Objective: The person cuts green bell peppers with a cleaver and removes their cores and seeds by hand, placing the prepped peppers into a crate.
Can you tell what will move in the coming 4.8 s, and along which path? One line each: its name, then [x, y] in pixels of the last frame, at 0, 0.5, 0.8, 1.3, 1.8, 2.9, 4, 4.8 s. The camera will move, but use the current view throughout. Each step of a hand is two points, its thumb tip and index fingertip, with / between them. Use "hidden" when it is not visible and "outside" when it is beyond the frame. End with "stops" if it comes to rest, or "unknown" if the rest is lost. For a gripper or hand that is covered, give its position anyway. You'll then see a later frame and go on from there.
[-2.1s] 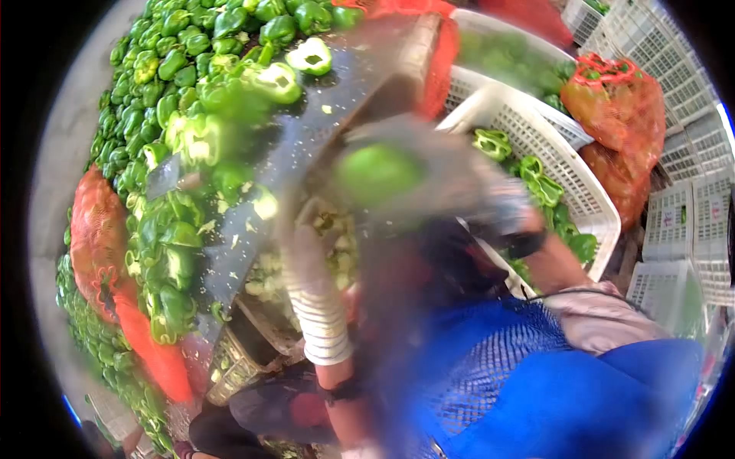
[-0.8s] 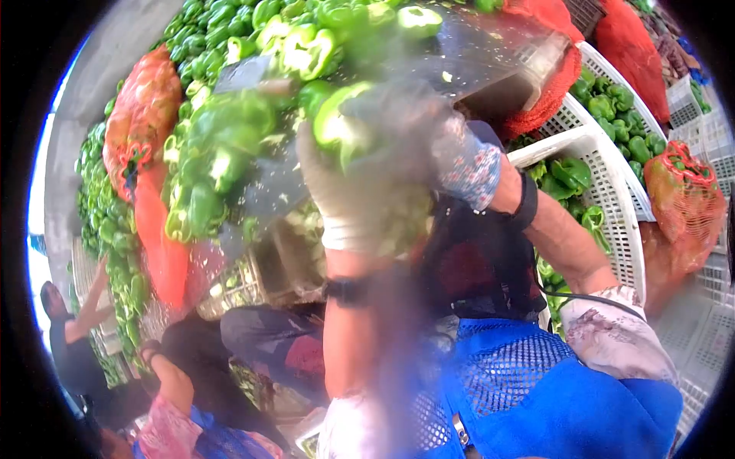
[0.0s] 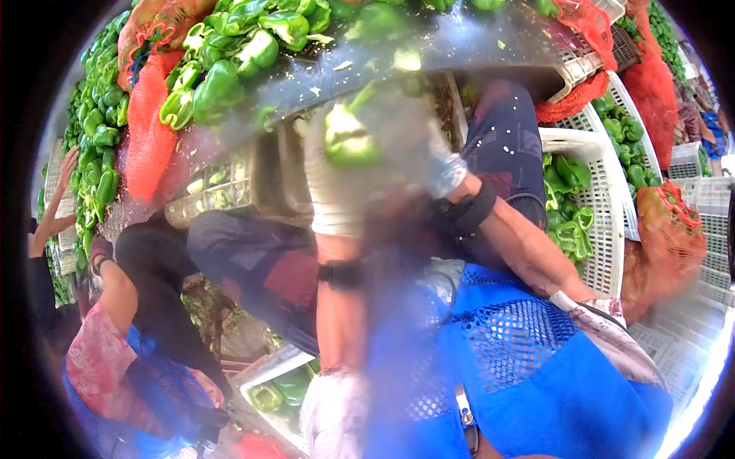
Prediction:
green pepper half: [350, 135] [343, 123] [324, 136] [314, 130] [324, 62] hidden hidden hidden
green pepper half: hidden hidden hidden hidden hidden [373, 19] [339, 86] [453, 34]
left hand: [323, 120]/[340, 106] [338, 135]/[317, 96] [308, 135]/[307, 110] [306, 121]/[296, 104] [290, 76]/[296, 36] [422, 66]/[410, 55] [336, 78]/[333, 60] [327, 51]/[346, 47]
right hand: [367, 130]/[354, 111] [374, 168]/[354, 141] [370, 142]/[360, 118] [360, 120]/[355, 122] [408, 77]/[407, 32] [385, 26]/[389, 15] [337, 92]/[347, 106] [462, 38]/[460, 12]

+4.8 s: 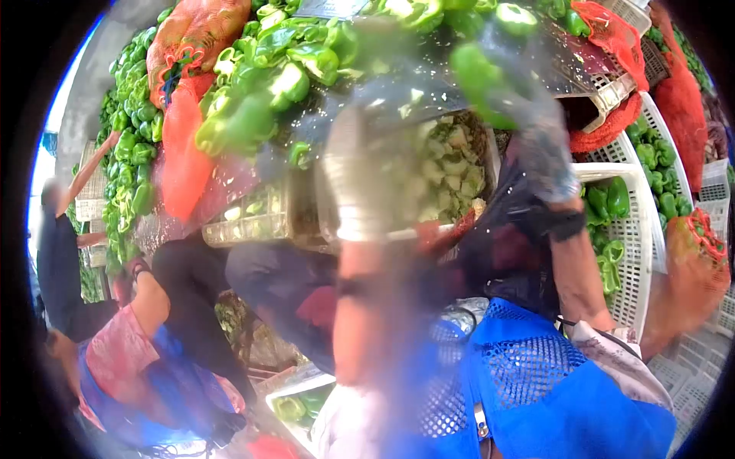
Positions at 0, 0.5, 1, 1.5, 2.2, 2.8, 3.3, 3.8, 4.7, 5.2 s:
green pepper half: [289, 85] [294, 74] [333, 122] [320, 155] [383, 187] [372, 197] [377, 201] [377, 206] [355, 196] [369, 198]
left hand: [353, 107]/[373, 98] [321, 87]/[294, 78] [307, 149]/[307, 143] [299, 153]/[328, 128] [349, 165]/[353, 147] [353, 172]/[367, 143] [360, 176]/[378, 150] [362, 179]/[381, 155] [321, 183]/[336, 157] [333, 180]/[357, 158]
right hand: [491, 91]/[490, 55] [550, 157]/[552, 121] [350, 108]/[343, 86] [336, 176]/[333, 134] [394, 148]/[383, 138] [382, 211]/[382, 195] [375, 209]/[384, 197] [381, 208]/[389, 204] [386, 176]/[370, 157] [387, 180]/[375, 161]

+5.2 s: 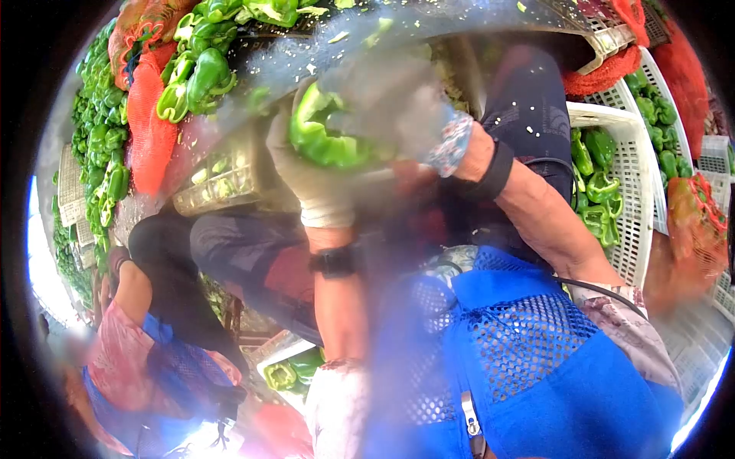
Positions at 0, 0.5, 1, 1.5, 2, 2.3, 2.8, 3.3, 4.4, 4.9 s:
green pepper half: [325, 129] [323, 123] [380, 85] hidden hidden hidden hidden hidden hidden hidden
green pepper half: hidden hidden outside outside [242, 30] [260, 6] [249, 45] [357, 118] [354, 147] [352, 119]
left hand: [285, 116]/[314, 91] [266, 118]/[293, 83] [345, 32]/[354, 22] outside [285, 26]/[236, 44] [293, 13]/[263, 20] [259, 45]/[229, 54] [291, 118]/[355, 76] [339, 129]/[359, 114] [348, 119]/[345, 93]
right hand: [350, 110]/[334, 89] [370, 93]/[361, 51] [407, 70]/[376, 21] [552, 68]/[545, 37] outside [304, 0]/outside outside [419, 146]/[397, 80] [377, 165]/[366, 145] [376, 148]/[376, 136]

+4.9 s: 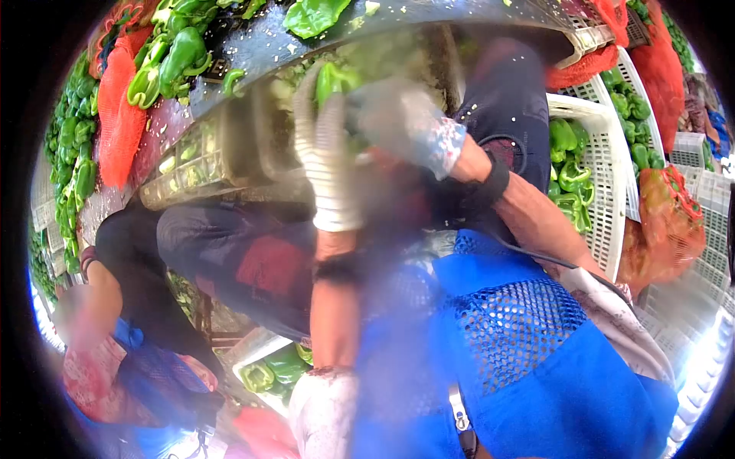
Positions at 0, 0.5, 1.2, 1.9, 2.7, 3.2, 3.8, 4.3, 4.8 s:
green pepper half: [338, 94] [331, 111] [320, 94] outside hidden hidden hidden hidden hidden
green pepper half: [183, 60] [183, 60] [183, 60] [183, 60] [215, 50] [302, 111] [311, 95] [298, 101] [313, 114]
left hand: [335, 93]/[330, 69] [320, 94]/[314, 73] [338, 103]/[321, 77] [255, 18]/[275, 3] [185, 46]/[197, 25] [285, 82]/[307, 71] [321, 83]/[298, 69] [250, 90]/[282, 60] [325, 93]/[329, 67]
right hand: [356, 129]/[356, 118] [351, 114]/[363, 91] [330, 116]/[333, 108] [458, 6]/outside [380, 50]/[364, 5] [334, 113]/[311, 79] [327, 91]/[311, 66] [356, 80]/[347, 57] [364, 139]/[345, 119]

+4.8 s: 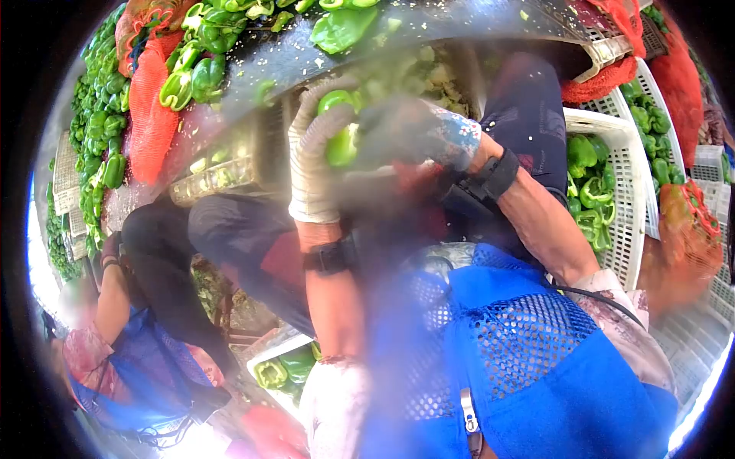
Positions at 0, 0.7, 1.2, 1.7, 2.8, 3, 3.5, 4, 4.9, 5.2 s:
green pepper half: [339, 126] [325, 131] [346, 126] [334, 131] [455, 23] [487, 3] hidden hidden hidden hidden
green pepper half: [208, 77] [208, 77] [208, 77] [208, 77] [208, 77] [204, 75] [195, 69] [297, 67] [326, 84] [298, 102]
left hand: [348, 109]/[352, 83] [276, 125]/[309, 97] [345, 103]/[347, 82] [320, 106]/[333, 93] [286, 39]/[295, 29] [239, 31]/[221, 26] [213, 67]/[189, 62] [284, 54]/[313, 29] [306, 75]/[319, 69] [256, 103]/[280, 81]
right hand: [386, 152]/[369, 132] [382, 90]/[373, 65] [368, 141]/[358, 132] [372, 142]/[372, 136] [349, 83]/[342, 43] [501, 24]/outside [539, 105]/[541, 84] [327, 128]/[310, 72] [339, 96]/[346, 77] [409, 23]/[409, 8]

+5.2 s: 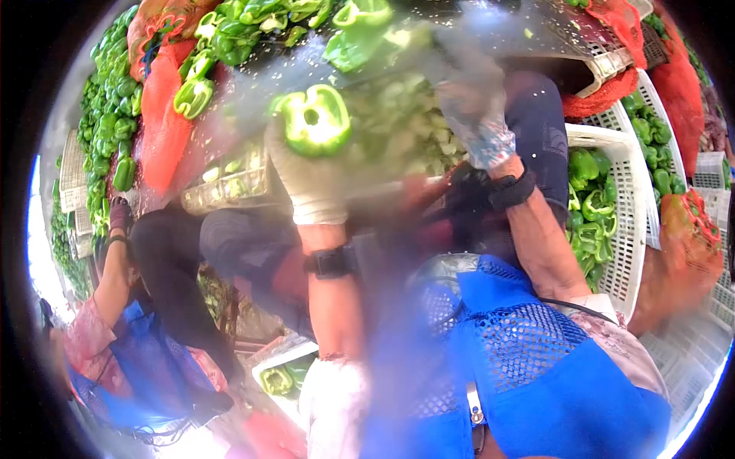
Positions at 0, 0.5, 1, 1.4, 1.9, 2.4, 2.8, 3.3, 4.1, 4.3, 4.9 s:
green pepper piece: [354, 48] [354, 48] [354, 48] [354, 48] [354, 48] [354, 48] [354, 48] [366, 41] [378, 93] [448, 68] hidden
green pepper half: [314, 119] [358, 117] [348, 129] [363, 131] [346, 126] [400, 64] [353, 116] [593, 131] hidden hidden hidden
left hand: [274, 118]/[296, 98] [378, 124]/[359, 94] [320, 111]/[342, 99] [323, 110]/[349, 100] [303, 119]/[325, 100] [277, 120]/[290, 94] [310, 93]/[322, 83] [373, 50]/[349, 32] [335, 92]/[374, 93] [312, 83]/[337, 90] [380, 26]/[373, 10]
right hand: [422, 50]/[422, 34] [368, 153]/[364, 138] [366, 122]/[360, 99] [380, 108]/[384, 104] [402, 84]/[405, 82] [393, 97]/[386, 55] [369, 116]/[365, 71] [594, 107]/[609, 85] [393, 77]/[390, 74] [480, 65]/[472, 59] [498, 58]/[489, 45]

